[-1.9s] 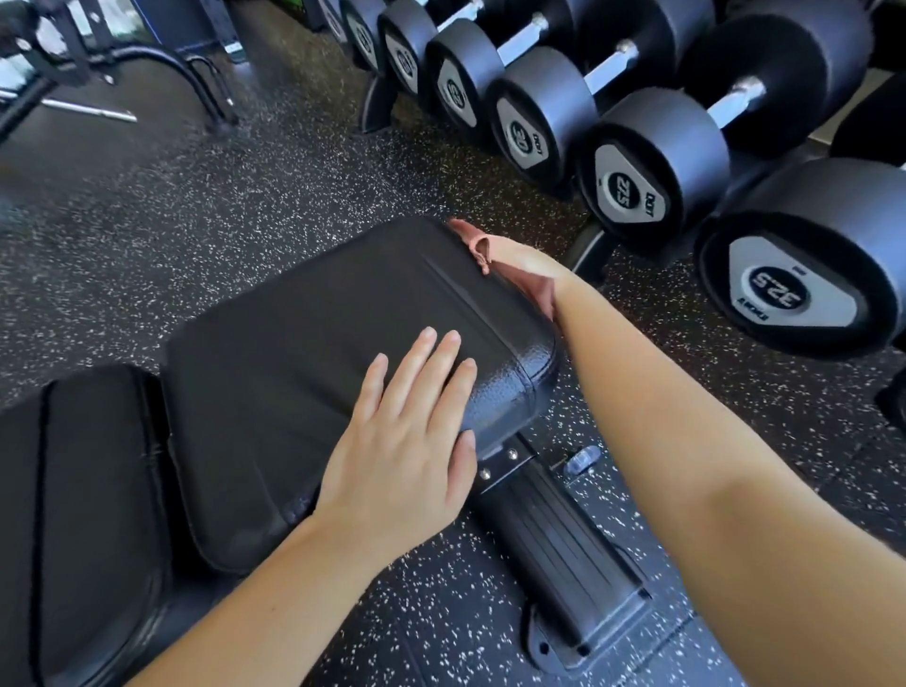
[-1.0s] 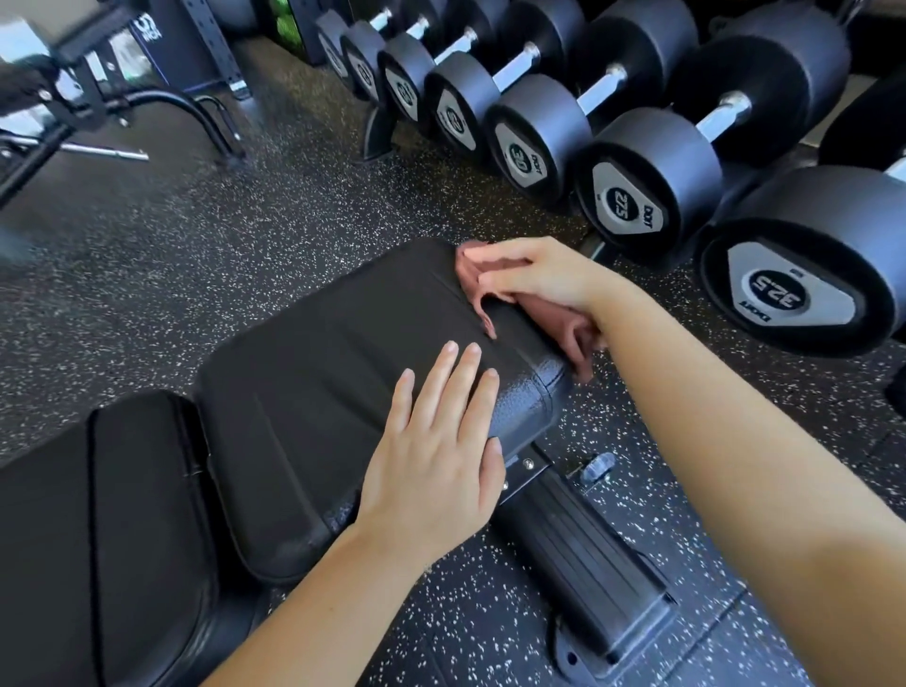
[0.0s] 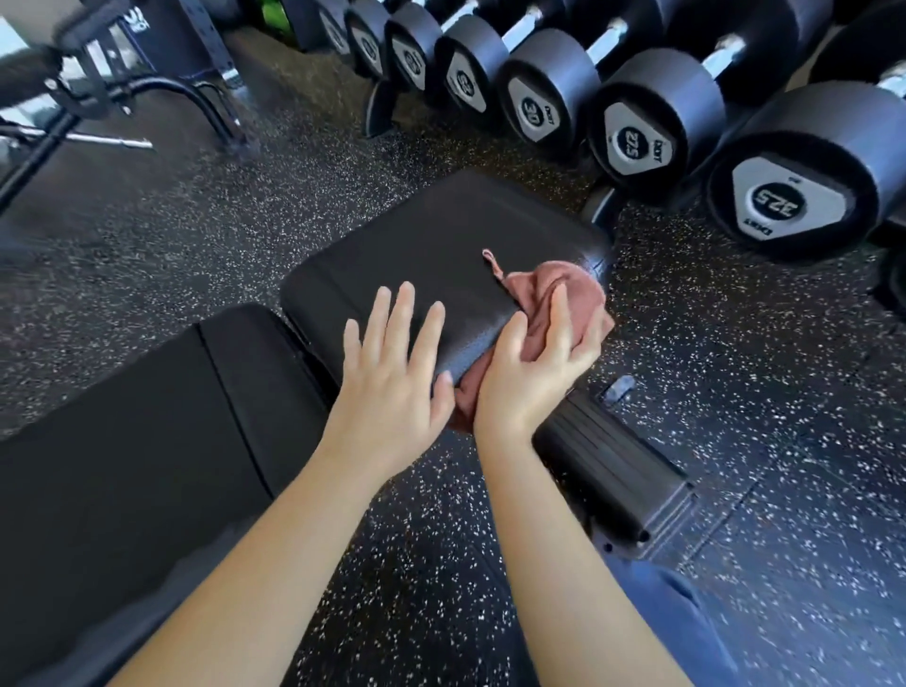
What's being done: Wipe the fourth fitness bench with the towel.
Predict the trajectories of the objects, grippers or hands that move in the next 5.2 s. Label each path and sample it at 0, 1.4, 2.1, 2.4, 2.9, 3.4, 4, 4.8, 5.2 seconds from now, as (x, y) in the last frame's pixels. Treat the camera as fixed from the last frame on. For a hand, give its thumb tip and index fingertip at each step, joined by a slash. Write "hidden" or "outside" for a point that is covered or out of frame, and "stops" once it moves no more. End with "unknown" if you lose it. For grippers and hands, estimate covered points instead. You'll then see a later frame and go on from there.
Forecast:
reddish-brown towel: (535, 323) (466, 349) (452, 368) (315, 469) (310, 491) (298, 472) (231, 518) (113, 616) (141, 592)
left hand: (445, 369)/(427, 312) (362, 442)/(344, 376) (168, 577)/(167, 495) (169, 602)/(189, 504) (174, 599)/(207, 511) (197, 598)/(207, 503) outside outside outside
right hand: (521, 315)/(552, 286) (438, 350)/(432, 337) (435, 364)/(436, 336) (313, 448)/(318, 414) (296, 473)/(312, 436) (283, 461)/(277, 433) (212, 521)/(209, 495) (49, 616)/(56, 601) (83, 584)/(90, 574)

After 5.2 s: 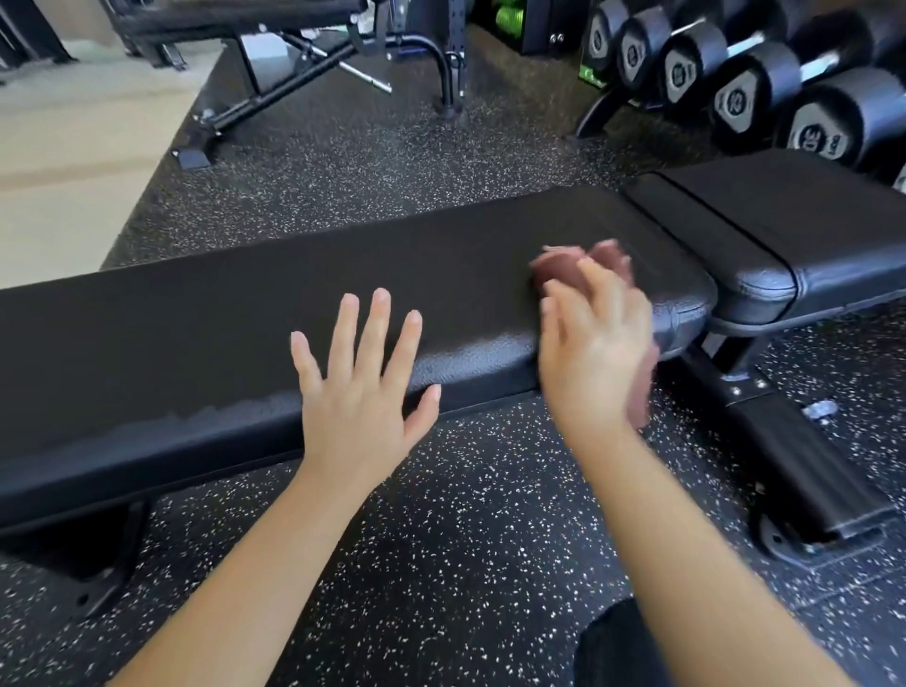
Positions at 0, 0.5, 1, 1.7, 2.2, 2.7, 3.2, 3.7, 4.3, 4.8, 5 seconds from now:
reddish-brown towel: (595, 314) (493, 337) (440, 347) (249, 396) (175, 412) outside outside outside outside outside outside
left hand: (424, 375)/(399, 312) (361, 383)/(337, 347) (295, 408)/(285, 371) (96, 446)/(93, 396) outside outside outside outside outside outside outside
right hand: (560, 293)/(553, 292) (456, 341)/(469, 322) (415, 347)/(417, 335) (224, 396)/(235, 382) (149, 417)/(153, 395) outside outside outside outside outside outside

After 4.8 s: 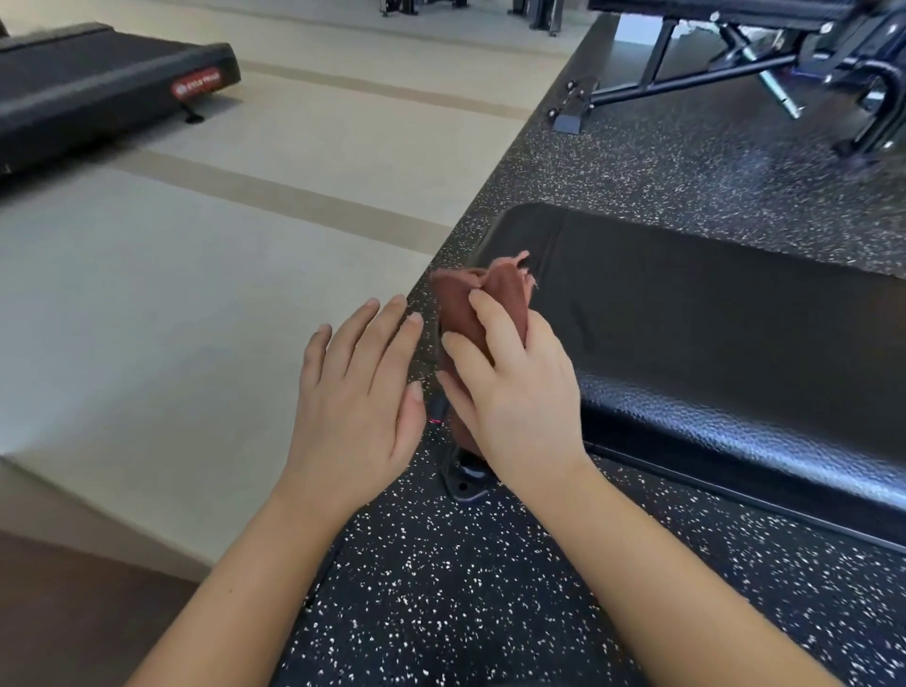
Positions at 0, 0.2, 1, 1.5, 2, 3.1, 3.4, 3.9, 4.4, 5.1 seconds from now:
reddish-brown towel: (478, 340) (597, 372) outside outside hidden hidden hidden hidden hidden outside
left hand: (411, 373)/(406, 315) (518, 377)/(514, 317) outside outside unknown
right hand: (456, 356)/(463, 343) (570, 388)/(573, 368) outside outside unknown

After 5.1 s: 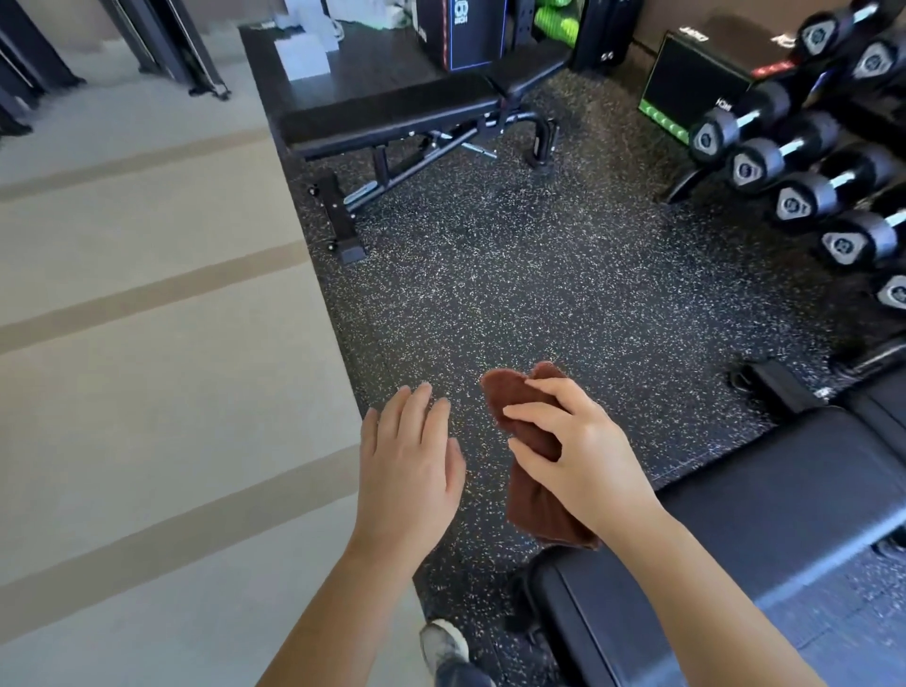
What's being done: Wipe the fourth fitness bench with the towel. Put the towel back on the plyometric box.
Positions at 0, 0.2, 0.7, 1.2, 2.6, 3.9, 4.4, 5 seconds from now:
reddish-brown towel: (541, 453) (548, 434) (628, 300) (719, 153) outside outside outside outside
left hand: (443, 448)/(437, 410) (463, 432)/(457, 398) (574, 291)/(575, 266) (666, 148)/(668, 130) outside outside outside outside
right hand: (512, 439)/(505, 411) (521, 424)/(516, 398) (611, 295)/(609, 275) (705, 148)/(707, 135) outside outside outside outside

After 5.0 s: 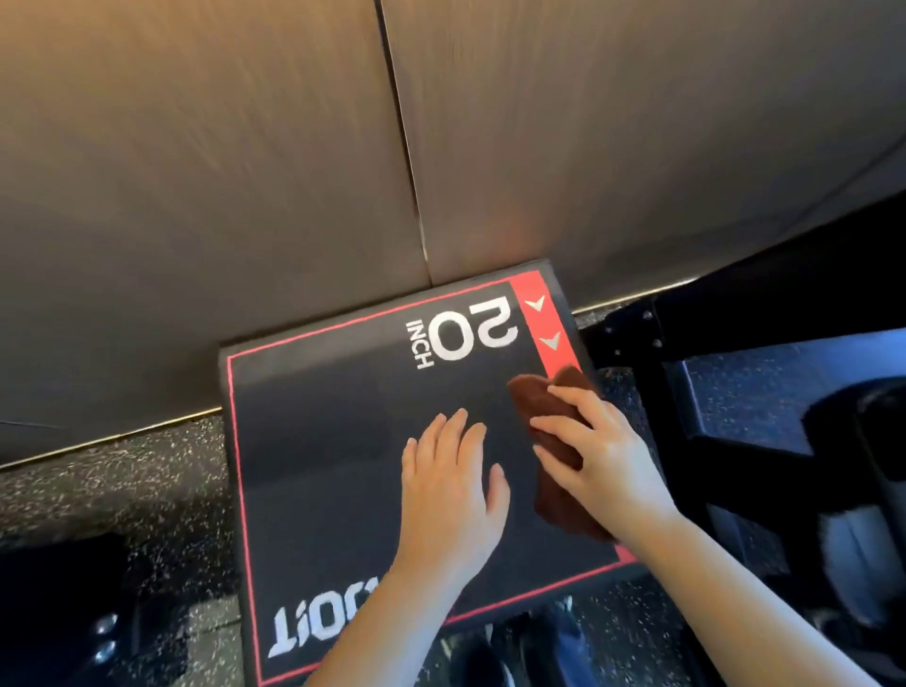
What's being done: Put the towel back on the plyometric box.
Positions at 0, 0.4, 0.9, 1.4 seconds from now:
reddish-brown towel: (563, 450) (522, 369) (495, 328) (491, 315)
left hand: (492, 462)/(476, 422) (478, 399)/(470, 368) (473, 367)/(465, 339) (475, 352)/(466, 317)
right hand: (540, 456)/(535, 429) (507, 372)/(504, 355) (479, 345)/(493, 300) (473, 335)/(481, 291)

